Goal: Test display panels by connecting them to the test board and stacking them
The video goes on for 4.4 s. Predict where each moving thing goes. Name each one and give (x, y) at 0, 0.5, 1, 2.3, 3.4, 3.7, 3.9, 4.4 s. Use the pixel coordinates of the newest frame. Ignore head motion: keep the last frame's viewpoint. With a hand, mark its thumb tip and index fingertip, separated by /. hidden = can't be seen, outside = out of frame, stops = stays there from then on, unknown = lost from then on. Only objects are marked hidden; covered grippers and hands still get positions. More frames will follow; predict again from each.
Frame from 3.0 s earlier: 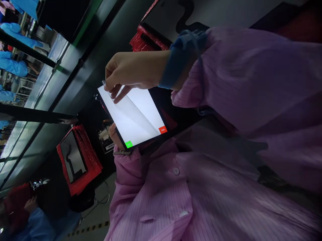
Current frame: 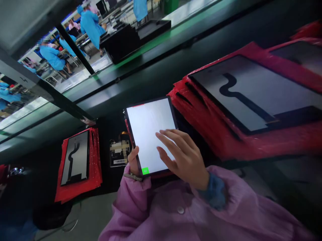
display panel with black ribbon cable: (152, 136) (151, 140) (150, 144) (174, 132) (154, 141) stops
orange test board flex cable: hidden hidden hidden hidden (132, 131) (130, 133) (128, 135) (133, 140)
right hand: (157, 146)/(155, 136) (161, 159)/(159, 139) (155, 139)/(135, 132) (184, 131)/(169, 114) (133, 136)/(136, 129) (134, 141)/(133, 128) (135, 140)/(135, 138) (137, 141)/(137, 143)

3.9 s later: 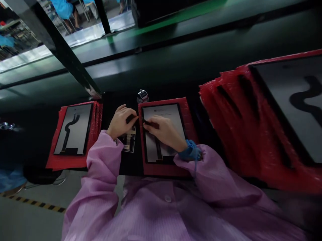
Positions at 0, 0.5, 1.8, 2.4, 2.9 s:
display panel with black ribbon cable: (164, 133) (163, 133) (165, 128) (83, 121) (65, 128)
red bubble wrap sleeve: (166, 142) (166, 142) (172, 136) (94, 131) (72, 135)
orange test board flex cable: (136, 118) (140, 125) (137, 104) stops
left hand: (137, 117)/(136, 118) (140, 127)/(141, 129) (159, 156)/(144, 131) (71, 139)/(68, 134) (56, 139)/(51, 140)

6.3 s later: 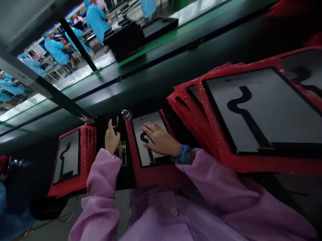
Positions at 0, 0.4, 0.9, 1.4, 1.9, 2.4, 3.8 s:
orange test board flex cable: (117, 123) (107, 125) (126, 130) (134, 138) (136, 140) (137, 140) (128, 138)
left hand: (117, 132)/(113, 121) (115, 125)/(113, 122) (126, 130)/(128, 136) (134, 137)/(136, 140) (136, 139)/(138, 143) (137, 139)/(139, 143) (126, 164)/(126, 156)
right hand: (143, 143)/(141, 128) (145, 145)/(140, 132) (152, 124)/(142, 131) (141, 141)/(145, 145) (141, 140)/(143, 142) (141, 140)/(144, 143) (170, 152)/(169, 144)

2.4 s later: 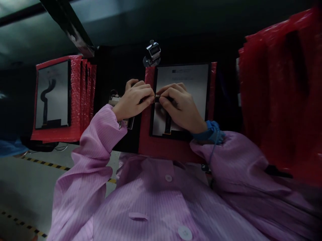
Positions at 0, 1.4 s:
orange test board flex cable: (152, 98) (138, 92)
left hand: (151, 97)/(151, 103) (128, 125)/(128, 115)
right hand: (159, 98)/(161, 104) (197, 124)/(198, 113)

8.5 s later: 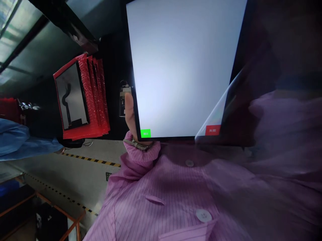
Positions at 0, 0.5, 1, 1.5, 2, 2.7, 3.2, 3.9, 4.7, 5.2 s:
display panel with black ribbon cable: (184, 67) (195, 66) (214, 65) (234, 68) (221, 84) (210, 79) (201, 76) (201, 77) (223, 68) (209, 72)
red bubble wrap sleeve: hidden hidden (203, 90) (203, 90) (203, 90) (203, 90) (203, 90) (203, 90) (203, 90) (212, 85)
orange test board flex cable: hidden hidden (141, 68) (141, 68) (141, 68) (141, 68) (149, 68) (153, 74) (133, 48) (132, 54)

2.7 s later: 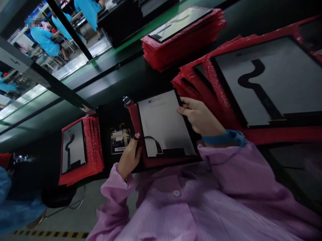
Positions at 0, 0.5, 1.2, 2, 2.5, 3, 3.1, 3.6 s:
display panel with black ribbon cable: (165, 126) (161, 124) (160, 125) (166, 121) (164, 123) (162, 126) (163, 127) (153, 142)
red bubble wrap sleeve: (162, 137) (162, 137) (162, 137) (162, 137) (165, 129) (162, 133) (163, 133) (157, 152)
orange test board flex cable: (122, 126) (131, 122) (133, 125) (121, 114) (120, 116) (120, 116) (120, 116) hidden
left hand: (139, 148)/(143, 137) (136, 121)/(136, 113) (134, 128)/(135, 126) (122, 114)/(124, 115) (153, 148)/(148, 134) (151, 142)/(135, 133) (152, 141)/(137, 132) (136, 154)/(129, 142)
right hand: (174, 108)/(171, 101) (143, 127)/(152, 127) (137, 125)/(137, 129) (150, 124)/(148, 117) (224, 175)/(214, 172) (177, 139)/(180, 132) (177, 139)/(179, 134) (174, 159)/(181, 152)

